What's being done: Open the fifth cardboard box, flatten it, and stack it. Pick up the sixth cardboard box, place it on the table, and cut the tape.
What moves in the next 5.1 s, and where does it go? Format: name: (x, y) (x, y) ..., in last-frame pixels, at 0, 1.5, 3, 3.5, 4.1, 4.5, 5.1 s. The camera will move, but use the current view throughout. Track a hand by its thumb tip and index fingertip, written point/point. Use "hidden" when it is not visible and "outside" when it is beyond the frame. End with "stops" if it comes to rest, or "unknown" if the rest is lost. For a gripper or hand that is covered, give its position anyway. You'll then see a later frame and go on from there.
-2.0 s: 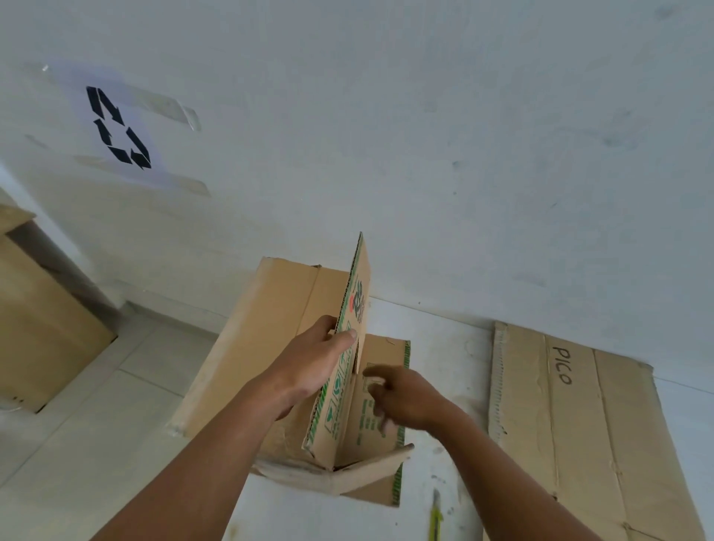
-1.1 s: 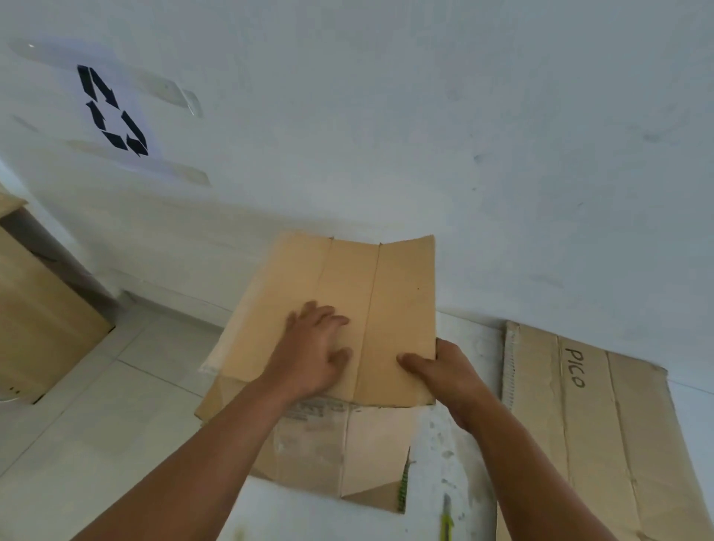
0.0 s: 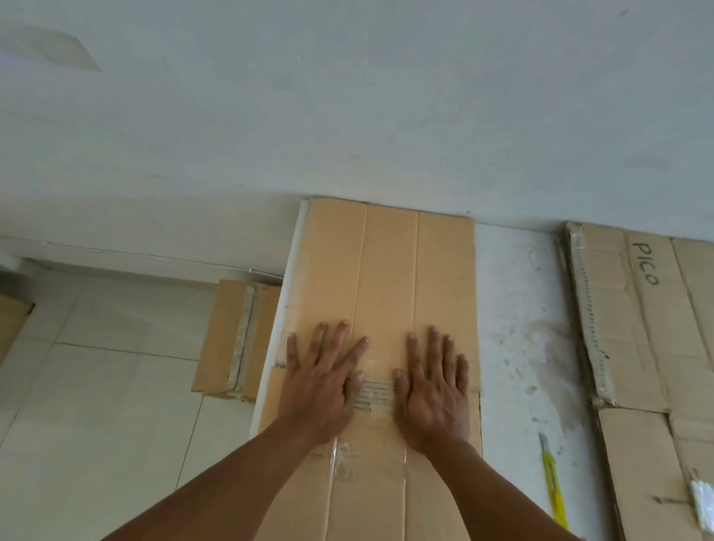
cardboard box with green print inside: (376, 379) (378, 374) (602, 397) (622, 386) (621, 312) stops
left hand: (360, 371)/(362, 337) (330, 382)/(298, 363) (620, 385)/(578, 358) (629, 395)/(588, 362) (368, 457)/(364, 435) (131, 503)/(142, 473) (108, 398)/(112, 373)
right hand: (401, 369)/(418, 333) (434, 376)/(472, 355) outside outside (548, 393)/(533, 388) (277, 450)/(272, 436) (222, 375)/(227, 372)

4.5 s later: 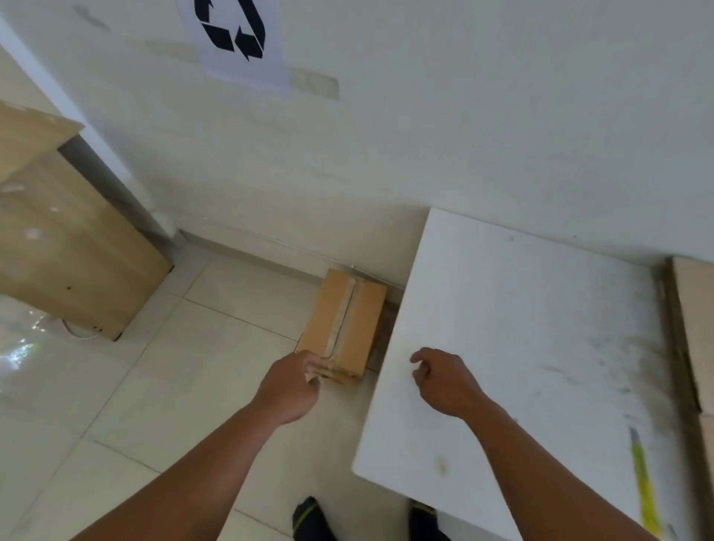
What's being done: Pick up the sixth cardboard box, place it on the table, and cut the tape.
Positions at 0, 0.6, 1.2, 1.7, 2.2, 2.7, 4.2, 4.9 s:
taped cardboard box marked PICO: (344, 323) (344, 323) (343, 320) (333, 303) (298, 238) (407, 270) (615, 333) (558, 360)
left hand: (318, 378)/(323, 362) (269, 325)/(269, 310) (322, 315)/(309, 313) (307, 293)/(310, 300) (250, 243)/(265, 232) (357, 245)/(370, 234) (571, 344)/(553, 330) (523, 374)/(495, 360)
right hand: (419, 369)/(411, 362) (346, 330)/(347, 330) (362, 328)/(372, 339) (348, 319)/(362, 326) (318, 276)/(346, 283) (423, 345)/(443, 344) (713, 381)/(671, 365) (636, 391)/(606, 383)

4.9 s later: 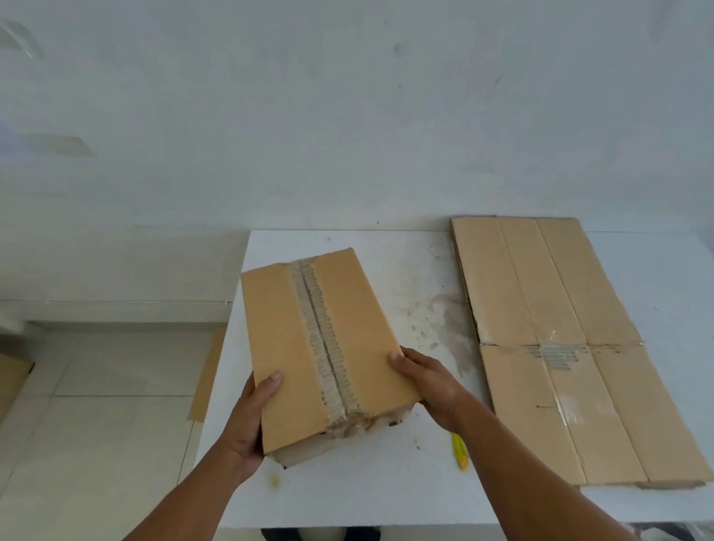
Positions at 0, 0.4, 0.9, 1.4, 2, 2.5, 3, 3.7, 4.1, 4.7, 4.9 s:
taped cardboard box marked PICO: (324, 348) (328, 351) (326, 352) (325, 350) (315, 352) (314, 347) (314, 352) (312, 349) (322, 355) (324, 362) (325, 363)
yellow utility knife: (460, 450) (460, 450) (447, 413) (365, 305) (306, 282) (304, 281) (306, 288) (318, 332) (338, 407) (352, 448) (353, 448)
left hand: (285, 374)/(285, 364) (290, 379)/(279, 365) (290, 382)/(292, 340) (291, 327)/(286, 303) (291, 335)/(292, 268) (293, 336)/(294, 269) (292, 337)/(294, 270) (306, 415)/(304, 315) (309, 430)/(317, 330) (325, 476)/(351, 390) (324, 478)/(347, 412)
right hand: (389, 352)/(385, 351) (445, 382)/(447, 380) (448, 410)/(452, 407) (359, 311)/(358, 303) (310, 312)/(313, 276) (307, 311)/(308, 276) (311, 316)/(312, 293) (321, 358)/(322, 338) (339, 437)/(337, 429) (363, 491)/(355, 473) (362, 494)/(356, 468)

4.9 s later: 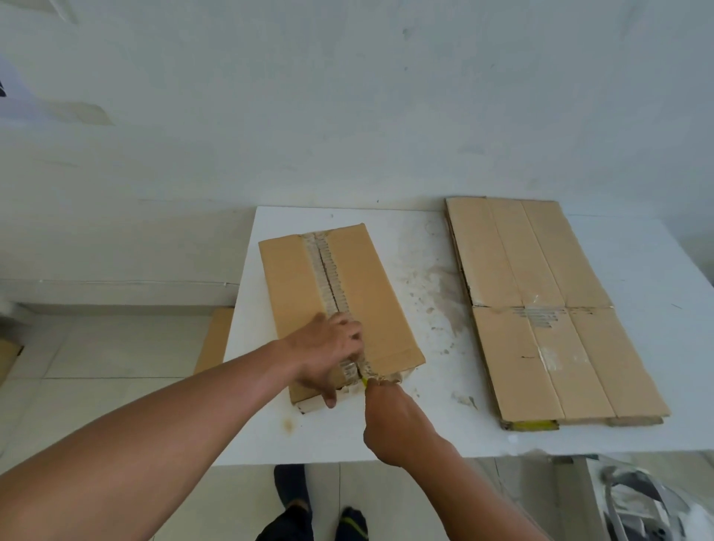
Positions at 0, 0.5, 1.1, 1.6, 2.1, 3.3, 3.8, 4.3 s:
taped cardboard box marked PICO: (338, 312) (337, 309) (339, 309) (337, 309) (337, 308) (328, 312) (329, 309) (322, 287)
yellow utility knife: (365, 383) (366, 384) (369, 393) (360, 402) (372, 394) (382, 377) (416, 389) (389, 319)
left hand: (340, 408)/(357, 356) (339, 411)/(353, 359) (346, 392)/(349, 361) (351, 374)/(353, 360) (375, 349)/(349, 352) (348, 352)/(416, 342) (344, 354)/(398, 326) (311, 300)/(303, 260)
right hand: (375, 417)/(368, 399) (379, 423)/(372, 394) (382, 418)/(369, 395) (364, 434)/(346, 410) (386, 422)/(380, 379) (420, 415)/(398, 389) (404, 395)/(409, 398) (360, 331)/(395, 320)

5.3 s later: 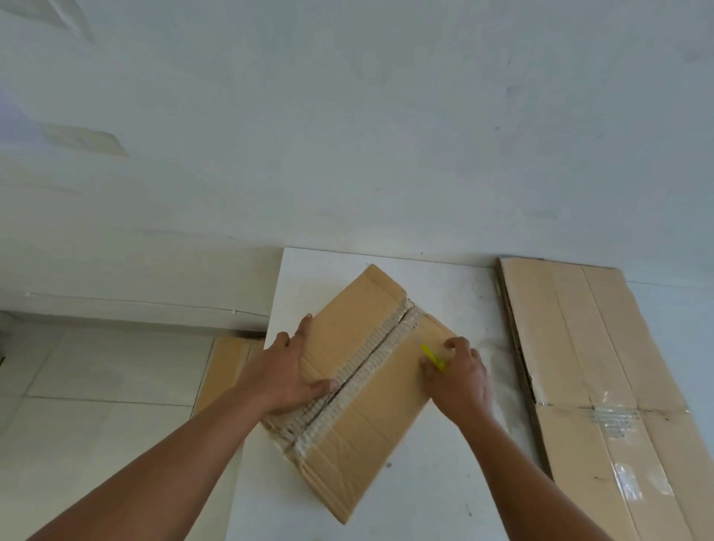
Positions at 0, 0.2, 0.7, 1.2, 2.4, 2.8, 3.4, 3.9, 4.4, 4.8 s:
taped cardboard box marked PICO: (355, 379) (372, 373) (407, 371) (409, 376) (410, 385) (411, 385) (418, 394) (407, 390) (409, 395) (412, 396)
yellow utility knife: (433, 357) (430, 375) (461, 362) (459, 374) (482, 472) (490, 487) (469, 493) (492, 489) (509, 460) (503, 479)
left hand: (340, 386)/(308, 312) (359, 385)/(303, 327) (413, 412)/(381, 357) (409, 394)/(418, 367) (428, 421)/(424, 401) (459, 444)/(452, 442) (469, 432)/(446, 440) (440, 429)/(509, 407) (431, 427)/(501, 408) (433, 421)/(471, 398)
right hand: (427, 356)/(448, 341) (418, 377)/(443, 347) (454, 379)/(451, 338) (455, 380)/(453, 339) (509, 500)/(503, 504) (501, 508)/outside (482, 518)/(468, 505) (514, 493)/(496, 474) (534, 476)/(510, 454) (514, 488)/(497, 487)

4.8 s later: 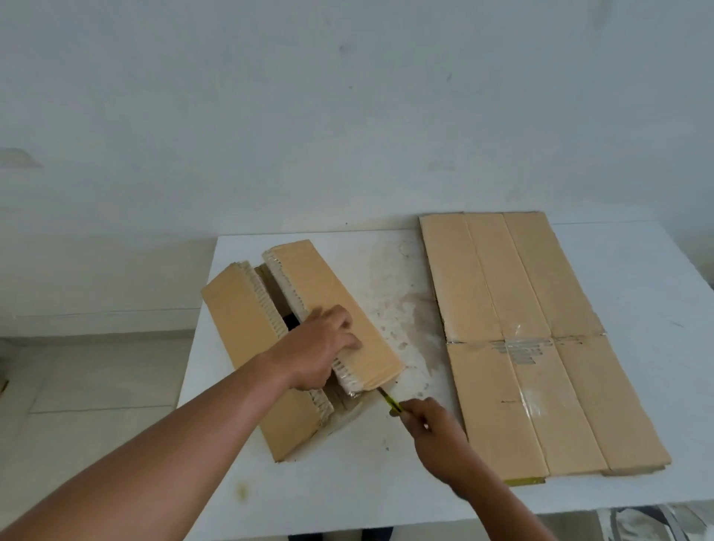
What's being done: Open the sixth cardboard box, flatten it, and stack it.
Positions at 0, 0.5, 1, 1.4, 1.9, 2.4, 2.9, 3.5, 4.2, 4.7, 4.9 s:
taped cardboard box marked PICO: (301, 340) (306, 347) (309, 332) (286, 318) (209, 332) (163, 341) (193, 333) (193, 321) (231, 317) (243, 310) (246, 313)
yellow utility knife: (394, 406) (410, 428) (404, 409) stops
left hand: (321, 360)/(361, 338) (335, 359)/(254, 316) (282, 345)/(248, 296) (218, 356)/(209, 311) (212, 323)/(238, 305) (171, 319)/(204, 326) (154, 249)/(187, 266) (207, 256)/(198, 211) (244, 234)/(246, 226) (294, 249)/(288, 258) (292, 248)/(287, 257)
right hand: (404, 413)/(391, 414) (406, 404)/(416, 412) (324, 392)/(365, 313) (372, 340)/(389, 325) (219, 356)/(213, 340) (204, 366)/(192, 354) (142, 353)/(172, 325) (146, 408)/(171, 352) (311, 280)/(315, 309) (304, 274)/(277, 276) (301, 333)/(295, 341)

